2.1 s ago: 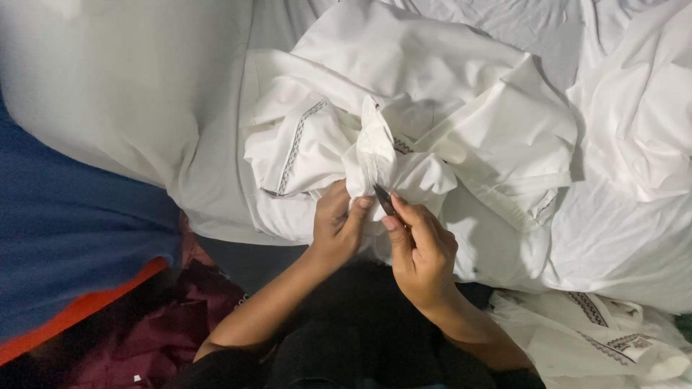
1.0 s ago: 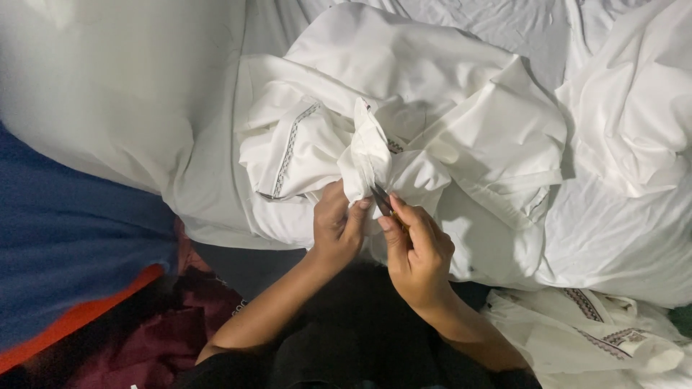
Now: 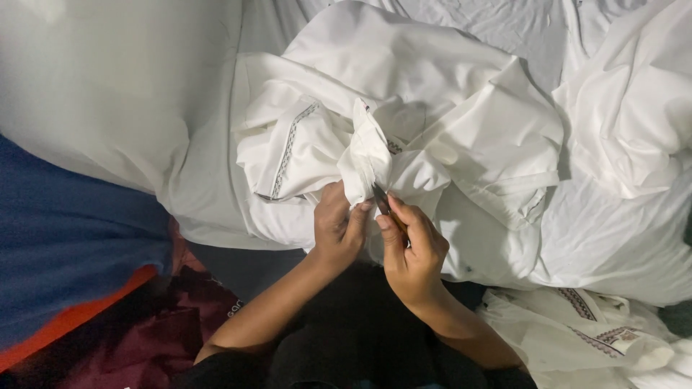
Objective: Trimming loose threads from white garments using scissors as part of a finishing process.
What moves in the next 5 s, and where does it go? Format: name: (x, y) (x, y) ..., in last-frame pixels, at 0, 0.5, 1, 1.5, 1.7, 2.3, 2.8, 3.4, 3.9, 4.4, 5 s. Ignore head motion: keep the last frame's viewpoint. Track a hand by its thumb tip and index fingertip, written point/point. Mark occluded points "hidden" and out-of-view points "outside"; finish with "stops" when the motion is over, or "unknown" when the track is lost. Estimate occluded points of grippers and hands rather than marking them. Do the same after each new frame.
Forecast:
white shirt with embroidered trim: (391, 124) (390, 124) (389, 125) (389, 125) (389, 125) (388, 125) (395, 128) (410, 128) (409, 128) (403, 130) (402, 131)
yellow-handled thread snips: (386, 206) (390, 208) (391, 202) (402, 204) (405, 202) (431, 198) (415, 175) (427, 159) (426, 159) (435, 167) (430, 155)
left hand: (367, 201)/(371, 191) (366, 200)/(370, 192) (373, 204)/(375, 200) (379, 207)/(375, 207) (382, 205)/(378, 208) (366, 197)/(370, 201) (383, 233)/(330, 116) (375, 197)/(378, 165) (354, 182)/(347, 181) (344, 172)/(335, 157) (358, 198)/(345, 153)
right hand: (384, 215)/(390, 200) (391, 216)/(394, 202) (388, 209)/(396, 192) (398, 210)/(406, 193) (403, 206)/(407, 192) (438, 207)/(429, 188) (399, 175)/(406, 179) (389, 166)/(407, 159) (387, 190)/(404, 147) (395, 218)/(408, 170) (407, 193)/(406, 164)

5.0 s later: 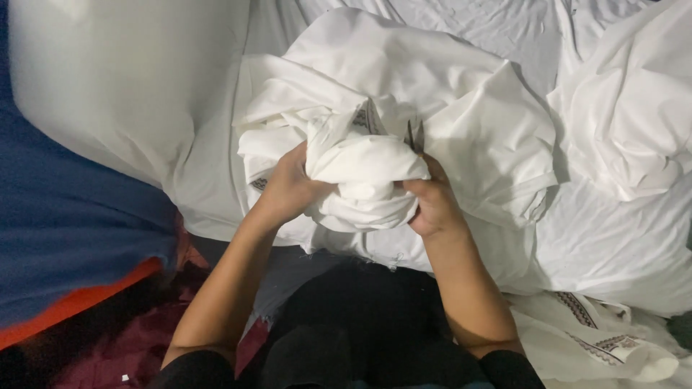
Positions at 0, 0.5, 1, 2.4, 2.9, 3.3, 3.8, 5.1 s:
yellow-handled thread snips: (416, 145) (402, 136) (418, 163) (418, 190) (436, 179) (436, 171) (463, 165) (522, 181)
left hand: (345, 184)/(336, 143) (331, 194)/(352, 148) (338, 172)/(351, 146) (325, 154)/(339, 146) (346, 157)/(350, 162) (384, 213)/(389, 196) (362, 174)/(367, 175) (405, 209)/(399, 177)
right hand: (393, 181)/(393, 154) (369, 152)/(379, 139) (381, 183)/(396, 158) (405, 183)/(403, 194) (433, 178)/(414, 178) (421, 169)/(411, 167) (425, 172)/(458, 143) (493, 169)/(492, 175)

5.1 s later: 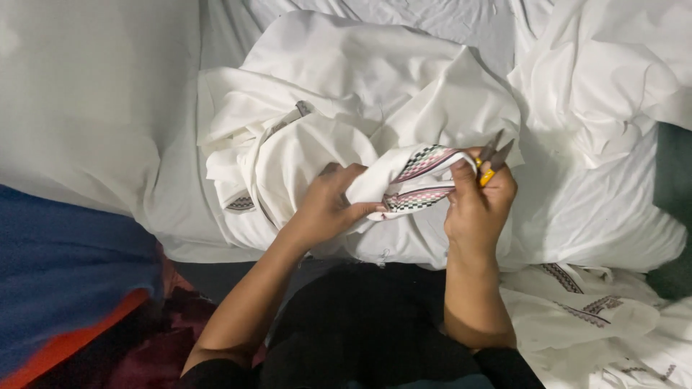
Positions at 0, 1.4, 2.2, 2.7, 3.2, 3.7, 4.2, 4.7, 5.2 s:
yellow-handled thread snips: (488, 165) (435, 201) (448, 191) (494, 196) (423, 193) (408, 188) (372, 214) (370, 207) (389, 196)
left hand: (381, 208)/(370, 177) (342, 170)/(349, 176) (393, 212)/(379, 146) (384, 192)/(378, 160) (379, 194)/(386, 169) (369, 186)/(369, 175) (344, 164)/(348, 168) (341, 168)/(342, 173) (335, 167)/(338, 174)
right hand: (458, 157)/(459, 163) (395, 185)/(409, 165) (415, 181)/(414, 181) (469, 179)/(467, 179) (384, 190)/(402, 173) (374, 180)/(385, 181) (379, 209)/(354, 212) (376, 194)/(354, 211) (397, 193)/(374, 197)

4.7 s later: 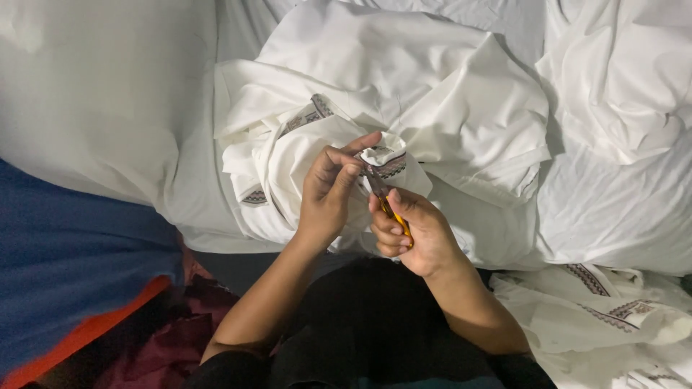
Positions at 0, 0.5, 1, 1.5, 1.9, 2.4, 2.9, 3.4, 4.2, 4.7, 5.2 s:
white shirt with embroidered trim: (377, 118) (375, 119) (375, 119) (373, 117) (374, 116) (374, 120) (377, 119) (376, 119) (375, 116) (379, 118) (378, 136)
yellow-handled thread snips: (386, 203) (407, 192) (434, 157) (425, 177) (475, 180) (481, 190) (408, 224) (400, 218) (395, 211) (459, 131) (632, 256)
left hand: (358, 164)/(359, 168) (351, 162)/(354, 169) (343, 194)/(336, 202) (377, 182)/(375, 186) (354, 255)/(342, 272) (394, 209)/(387, 203) (384, 190)/(387, 193) (372, 189)/(376, 194) (378, 193)/(381, 200) (381, 193)/(379, 179) (339, 182)/(321, 131)
right hand: (393, 190)/(369, 206) (415, 189)/(391, 193) (409, 161)/(410, 164) (404, 189)/(403, 192) (456, 175)/(456, 179) (460, 183)/(460, 184) (423, 226)/(396, 228) (410, 215)/(389, 228) (404, 209)/(388, 227) (419, 137)/(461, 106) (596, 256)/(596, 212)

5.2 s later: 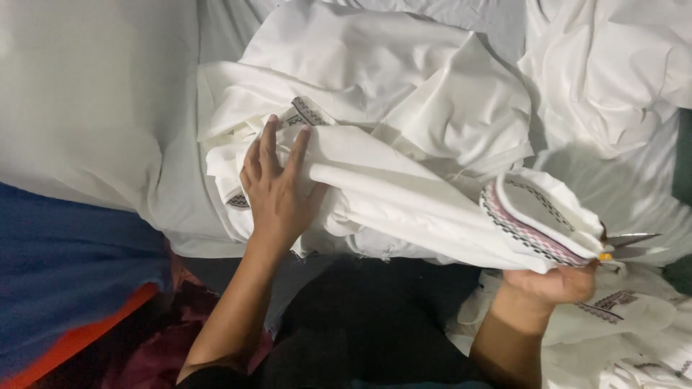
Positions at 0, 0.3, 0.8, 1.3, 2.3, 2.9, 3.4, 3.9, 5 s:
white shirt with embroidered trim: (362, 135) (356, 141) (324, 141) (315, 140) (299, 128) (299, 128) (324, 130) (315, 144) (310, 147)
yellow-handled thread snips: (612, 247) (450, 269) (461, 168) (490, 94) (356, 225) (500, 165) (553, 123) (442, 170) (399, 185)
left hand: (326, 183)/(305, 132) (203, 171)/(194, 169) (4, 208)/(28, 202) unknown
right hand: (578, 249)/(576, 205) (434, 291)/(432, 279) (464, 165)/(462, 152) (449, 100)/(457, 95) (357, 223)/(357, 219) (460, 160)/(501, 143) (513, 118)/(512, 93) (413, 155)/(424, 147) (410, 178)/(380, 179)

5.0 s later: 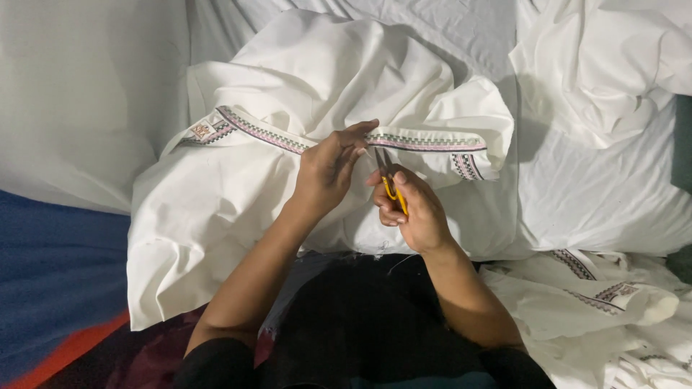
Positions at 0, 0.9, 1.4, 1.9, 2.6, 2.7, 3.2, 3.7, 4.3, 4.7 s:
yellow-handled thread snips: (390, 182) (378, 182) (434, 156) (433, 140) (375, 197) (372, 197) (351, 160) (359, 156) (355, 155) (383, 170)
left hand: (367, 147)/(367, 148) (358, 146)/(358, 150) (349, 208)/(341, 209) (310, 168)/(311, 151) (319, 166)/(318, 169) (320, 179)/(318, 185) (320, 165)/(323, 160) (324, 162)/(323, 165) (260, 164)/(248, 145) (231, 155)/(189, 118)
right hand: (401, 175)/(372, 176) (384, 170)/(364, 182) (437, 161)/(418, 157) (413, 142)/(430, 135) (380, 191)/(362, 195) (377, 191)/(359, 196) (345, 166)/(348, 148) (347, 160)/(351, 150) (346, 165)/(353, 146) (371, 171)/(370, 166)

